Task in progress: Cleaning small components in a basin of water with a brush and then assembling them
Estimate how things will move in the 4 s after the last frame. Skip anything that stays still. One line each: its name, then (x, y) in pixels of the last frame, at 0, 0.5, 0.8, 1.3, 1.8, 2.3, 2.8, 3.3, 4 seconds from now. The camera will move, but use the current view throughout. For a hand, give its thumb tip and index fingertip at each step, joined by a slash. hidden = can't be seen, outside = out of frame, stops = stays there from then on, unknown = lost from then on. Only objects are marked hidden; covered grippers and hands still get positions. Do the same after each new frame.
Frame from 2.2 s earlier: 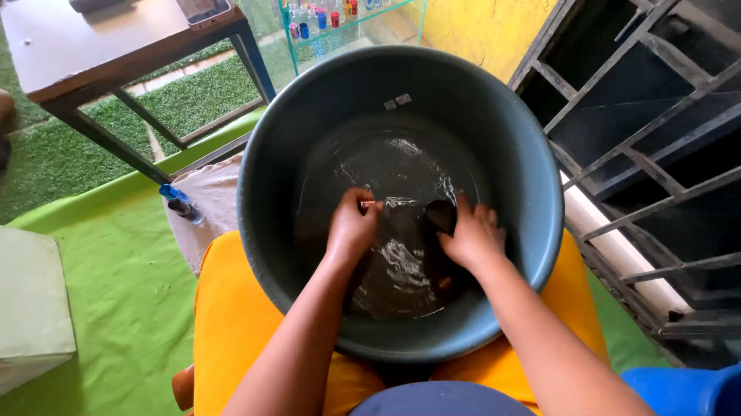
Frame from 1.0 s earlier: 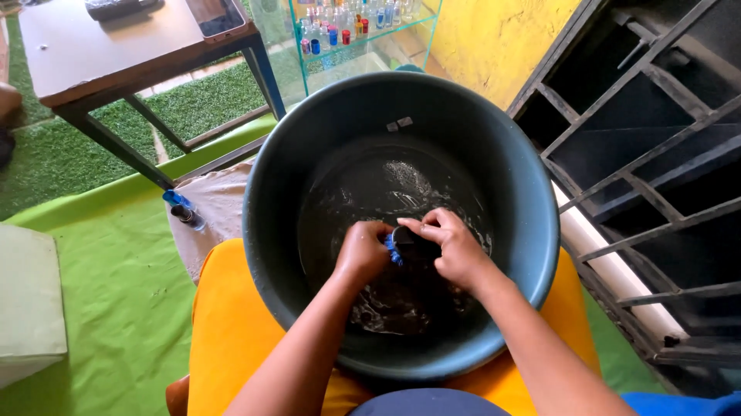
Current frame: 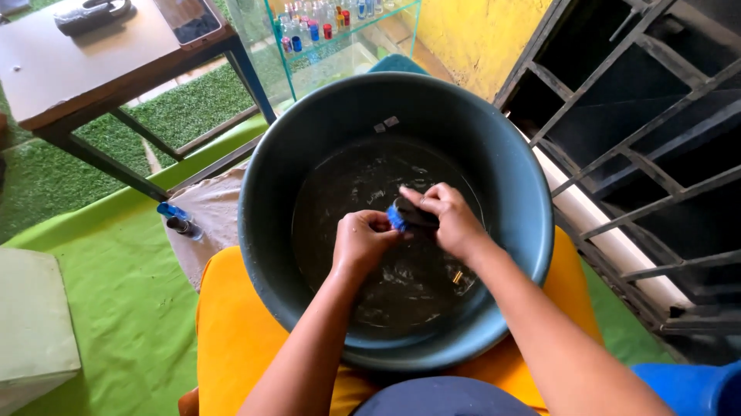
black scrub brush with blue bristles: (411, 214) (409, 207) (450, 180) (382, 219) (417, 230) (391, 219) (374, 225) (440, 178) (375, 239)
left hand: (400, 236)/(395, 224) (397, 231)/(386, 220) (360, 205)/(367, 219) (370, 239)/(373, 241) (382, 212)/(384, 207) (371, 209)/(383, 213) (361, 204)/(379, 209) (342, 214)/(352, 225) (378, 224)/(378, 236)
right hand: (426, 225)/(400, 194) (439, 219)/(405, 185) (454, 206)/(458, 162) (373, 223)/(367, 213) (406, 215)/(403, 189) (390, 236)/(393, 204) (376, 243)/(378, 210) (432, 204)/(454, 163) (385, 267)/(362, 216)

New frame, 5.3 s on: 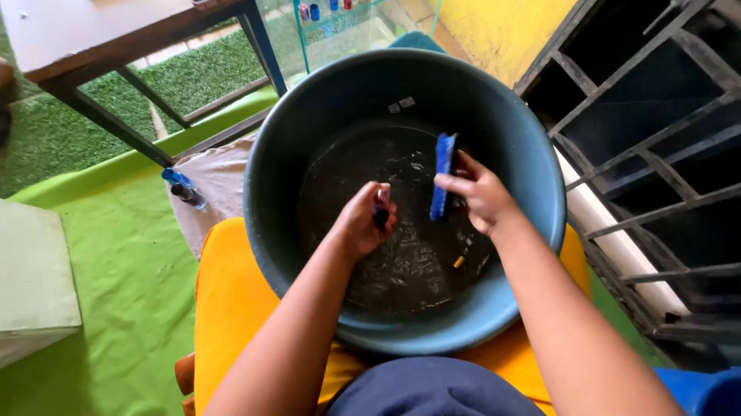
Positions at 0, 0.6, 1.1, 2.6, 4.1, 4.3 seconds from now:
black scrub brush with blue bristles: (443, 177) (473, 180) (470, 182) (450, 200) (424, 215) (424, 215)
tiny vial with pinkish metal cap: hidden hidden hidden hidden (420, 218) (412, 251)
tiny vial with blue cap: (381, 210) hidden hidden hidden (369, 233) (370, 224)
left hand: (387, 185)/(383, 200) (463, 261)/(459, 260) (416, 246)/(407, 247) (388, 228)/(383, 231) (381, 239)/(382, 234) (385, 261)/(363, 261)
right hand: (436, 175)/(456, 150) (472, 165)/(475, 178) (467, 168)/(472, 182) (431, 211)/(452, 176) (423, 214)/(420, 220) (412, 260)/(423, 263)

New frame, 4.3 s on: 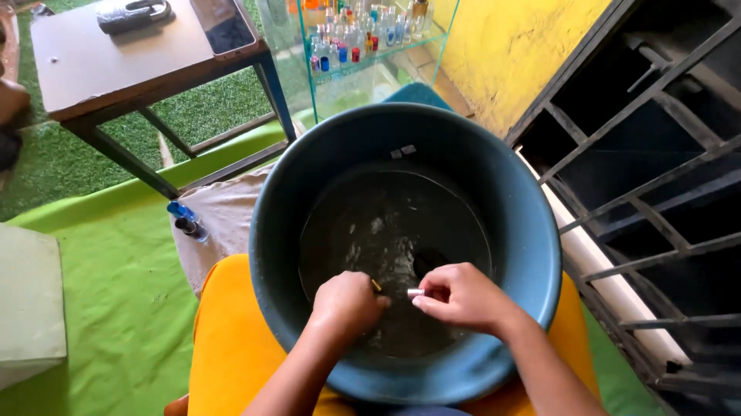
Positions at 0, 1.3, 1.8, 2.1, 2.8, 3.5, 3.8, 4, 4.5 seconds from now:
tiny vial with pinkish metal cap: (417, 294) (417, 188) (398, 104) (380, 78) (375, 51) (368, 56) (367, 57) (366, 57) hidden
tiny vial with blue cap: (375, 264) (387, 200) (332, 125) (333, 101) (347, 68) hidden hidden hidden hidden
left hand: (389, 302)/(366, 301) (397, 201)/(390, 189) (337, 129)/(330, 115) (341, 106)/(335, 95) (344, 74)/(342, 71) (346, 65)/(343, 68) stops
right hand: (416, 303)/(428, 307) (414, 197)/(409, 184) (395, 112)/(397, 105) (375, 85)/(379, 77) (372, 55)/(375, 52) (368, 60)/(373, 57) (366, 60)/(368, 57) (365, 63)/(366, 58) (364, 72)/(362, 72)

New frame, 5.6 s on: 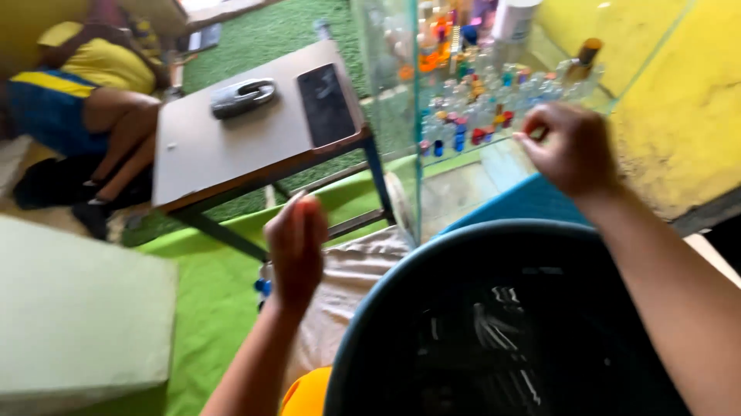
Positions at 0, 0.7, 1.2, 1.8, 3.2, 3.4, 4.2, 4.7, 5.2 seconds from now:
blue perfume bottle: (263, 285) (251, 310) (247, 319) (198, 313) outside outside (528, 387) (460, 413) (460, 413)
blue perfume bottle cap: hidden hidden hidden (187, 331) outside outside outside stops
left hand: (304, 201)/(322, 235) (249, 302)/(209, 300) (246, 315)/(234, 323) (191, 324)/(188, 328) outside outside outside/(422, 385) (256, 352)/(234, 332) (276, 348)/(270, 337)
right hand: (519, 137)/(527, 138) outside outside outside outside outside (553, 415)/(554, 375) outside outside

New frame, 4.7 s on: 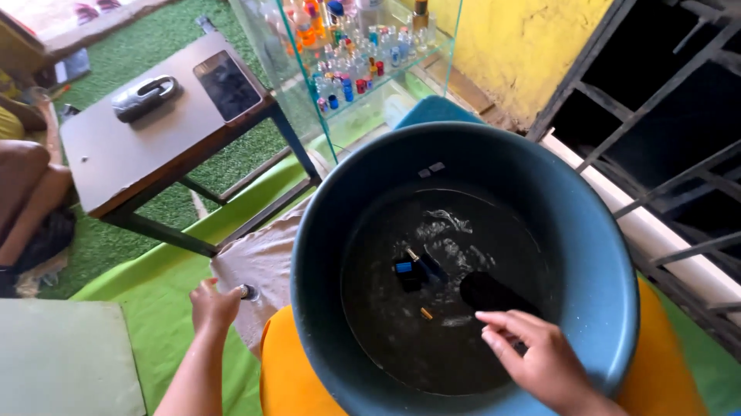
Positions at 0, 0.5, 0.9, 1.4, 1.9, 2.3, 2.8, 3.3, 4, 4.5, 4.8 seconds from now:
black scrub brush with blue bristles: (496, 298) (496, 298) (496, 298) (496, 298) (496, 298) (496, 298) (482, 293) (458, 321) (458, 336) (462, 321) (454, 323)
black and clear perfume bottle: (248, 292) (253, 295) (267, 263) (440, 310) (432, 331) (442, 337) (436, 316) (435, 326) (430, 334) (436, 326) (432, 333)
left hand: (239, 290)/(216, 281) (257, 291)/(250, 285) (266, 268)/(253, 259) (430, 289)/(445, 292) (422, 304)/(444, 322) (446, 317)/(451, 322) (434, 301)/(442, 311) (422, 289)/(437, 304) (398, 289)/(450, 299) (398, 293)/(438, 308) (393, 292)/(431, 303)
right hand: (486, 335)/(477, 318) (475, 341)/(468, 332) (459, 342)/(451, 304) (454, 306)/(438, 316) (479, 306)/(483, 313) (451, 295)/(443, 312) (484, 273)/(485, 264) (461, 351)/(448, 291) (481, 345)/(445, 311) (485, 331)/(449, 298) (478, 333)/(446, 299)

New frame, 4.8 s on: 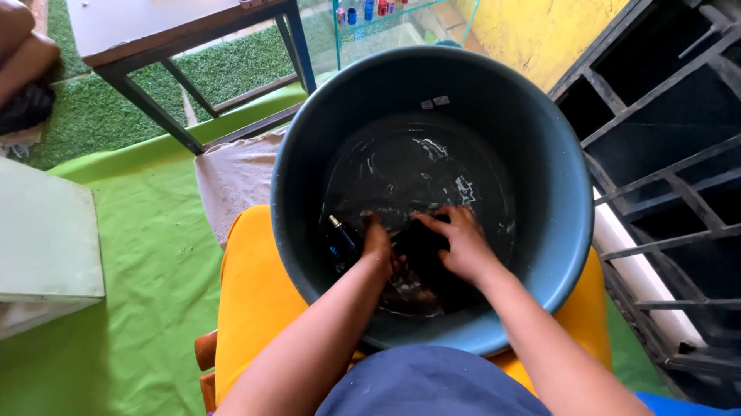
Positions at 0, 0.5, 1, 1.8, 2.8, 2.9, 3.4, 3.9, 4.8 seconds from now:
black scrub brush with blue bristles: (419, 240) (482, 208) (467, 206) (455, 210) (436, 202) stops
black and clear perfume bottle: (396, 257) (406, 240) (412, 234) (425, 224) (418, 238) (419, 234) (417, 236) (402, 236) (410, 245)
thin wooden stick: hidden hidden hidden hidden hidden hidden (464, 211) (420, 228) (421, 250)
left hand: (370, 207)/(402, 226) (392, 217)/(410, 229) (409, 219)/(411, 229) (437, 235)/(428, 211) (416, 215)/(430, 216) (418, 213)/(428, 212) (420, 204)/(426, 212) (380, 208)/(409, 215) (392, 222)/(421, 225)
right hand: (438, 255)/(418, 219) (475, 225)/(509, 184) (454, 223)/(480, 189) (469, 226)/(462, 183) (445, 246)/(454, 244) (446, 244)/(456, 244) (453, 211)/(443, 213) (419, 232)/(423, 231) (416, 256)/(415, 259)

